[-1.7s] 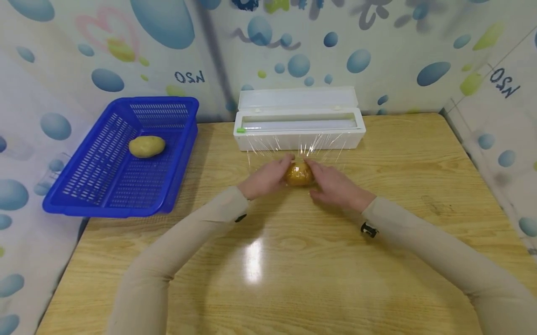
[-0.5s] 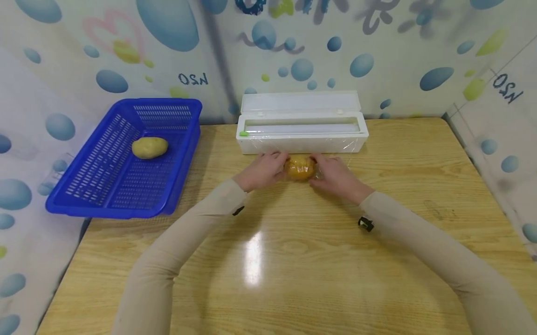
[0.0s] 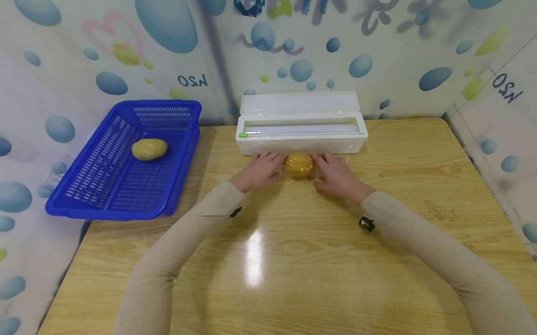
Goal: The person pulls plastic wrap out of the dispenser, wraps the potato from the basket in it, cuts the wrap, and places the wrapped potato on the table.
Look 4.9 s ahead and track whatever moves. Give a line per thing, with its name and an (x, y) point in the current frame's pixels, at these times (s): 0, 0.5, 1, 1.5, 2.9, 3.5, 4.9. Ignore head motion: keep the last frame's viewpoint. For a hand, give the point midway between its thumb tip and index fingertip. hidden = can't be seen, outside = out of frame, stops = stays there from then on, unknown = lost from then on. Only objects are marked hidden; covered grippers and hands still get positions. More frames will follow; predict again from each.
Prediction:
clear plastic wrap sheet: (300, 159) (298, 161) (298, 161) (299, 162) (297, 162) (270, 165) (270, 165)
left hand: (280, 163) (271, 164) (269, 168) (277, 167) (267, 164) (235, 141) (238, 138)
right hand: (309, 168) (314, 167) (321, 170) (321, 170) (322, 170) (316, 165) (245, 138)

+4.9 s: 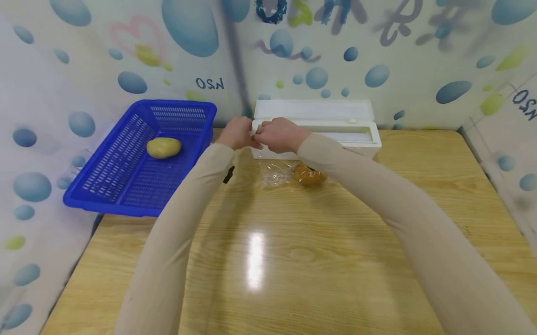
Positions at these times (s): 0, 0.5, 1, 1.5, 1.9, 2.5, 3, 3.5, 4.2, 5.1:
green slide cutter: hidden hidden hidden (262, 136) (266, 136) (289, 137) (305, 139) (311, 140) (316, 140) (327, 140)
right hand: (259, 141) (256, 138) (258, 139) (261, 140) (265, 140) (286, 142) (302, 142) (307, 142) (312, 142) (326, 142)

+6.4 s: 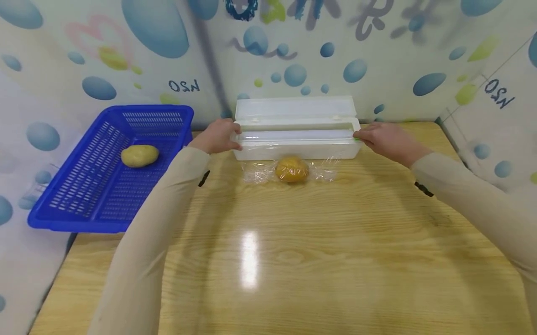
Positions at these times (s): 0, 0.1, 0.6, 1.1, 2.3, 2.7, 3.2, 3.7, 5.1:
left hand: (237, 142) (237, 142) (237, 142) (239, 145) (246, 163) (251, 166) (261, 164) (260, 156) (265, 155)
right hand: (355, 141) (355, 140) (329, 142) (328, 142) (330, 160) (314, 169) (308, 165) (315, 153) (312, 160)

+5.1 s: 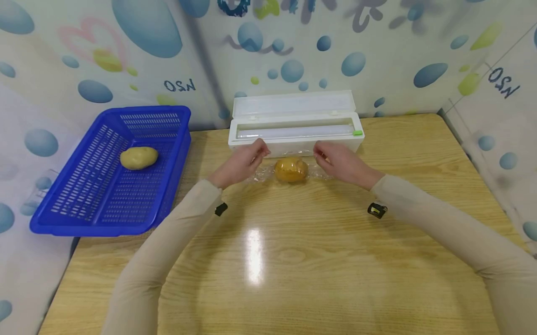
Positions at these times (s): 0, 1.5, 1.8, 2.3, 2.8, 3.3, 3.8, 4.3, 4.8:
left hand: (263, 154) (261, 176) (260, 177) (249, 173) (252, 174) (252, 177) (272, 160) (274, 165) (276, 164)
right hand: (311, 158) (311, 175) (315, 181) (318, 176) (315, 174) (317, 175) (295, 159) (293, 165) (293, 164)

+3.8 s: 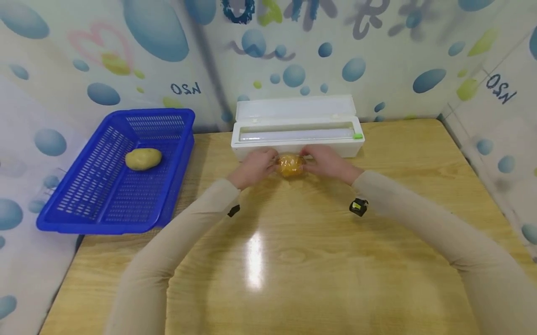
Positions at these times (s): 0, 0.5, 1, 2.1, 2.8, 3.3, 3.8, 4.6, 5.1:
brown potato: (290, 165) (291, 167) (291, 168) (293, 172) (294, 172) (297, 173) (298, 174) (294, 172) (293, 171)
clear plastic wrap sheet: (290, 165) (291, 167) (291, 168) (293, 173) (303, 175) (308, 179) (305, 183) (299, 190) (294, 184)
left hand: (274, 162) (276, 167) (278, 166) (292, 163) (299, 165) (298, 173) (299, 172) (293, 172) (295, 172)
right hand: (296, 161) (295, 167) (294, 166) (295, 165) (306, 171) (307, 179) (306, 192) (305, 187) (292, 197)

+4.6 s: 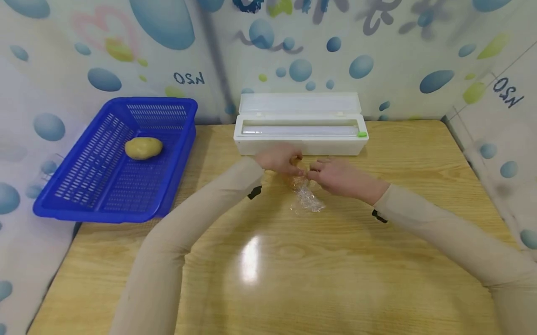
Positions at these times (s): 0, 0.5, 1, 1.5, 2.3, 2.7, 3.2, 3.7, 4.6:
clear plastic wrap sheet: (302, 186) (297, 180) (295, 181) (296, 185) (298, 175) (299, 174) (303, 172) (303, 184) (298, 181)
right hand: (308, 184) (294, 193) (297, 194) (301, 191) (298, 195) (298, 193) (298, 188) unknown

